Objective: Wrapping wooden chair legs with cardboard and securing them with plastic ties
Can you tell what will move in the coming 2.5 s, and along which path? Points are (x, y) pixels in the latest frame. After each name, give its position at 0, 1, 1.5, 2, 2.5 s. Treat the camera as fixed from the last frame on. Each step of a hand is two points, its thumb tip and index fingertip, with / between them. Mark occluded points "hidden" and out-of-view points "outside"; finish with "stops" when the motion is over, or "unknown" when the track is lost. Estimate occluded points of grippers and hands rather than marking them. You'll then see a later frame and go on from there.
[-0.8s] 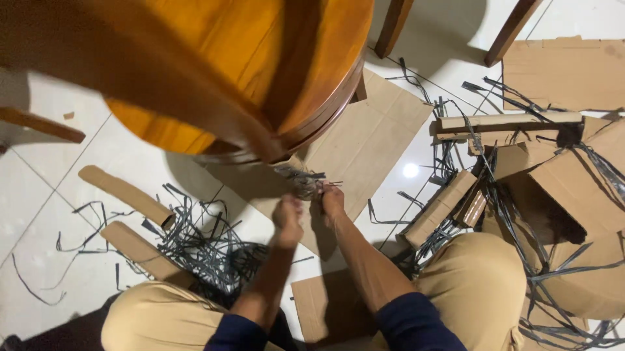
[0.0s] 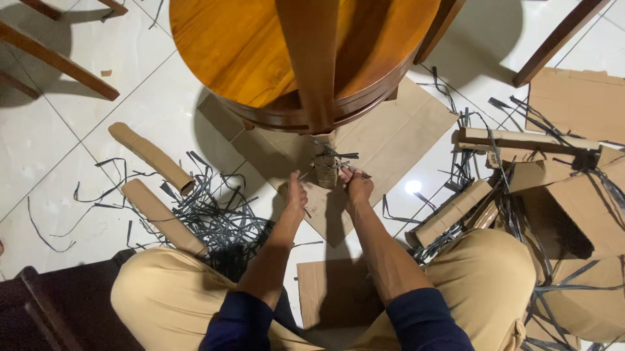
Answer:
black plastic tie: (324, 174) (326, 196) (329, 215) (330, 213) (331, 224)
left hand: (299, 171)/(300, 182) (313, 204)/(315, 215) (334, 245)/(336, 249) (339, 246)/(339, 252) (338, 241)/(342, 239)
right hand: (360, 169)/(352, 168) (336, 190)/(337, 196) (330, 211)/(330, 214) (330, 217)/(330, 219) (339, 230)/(336, 230)

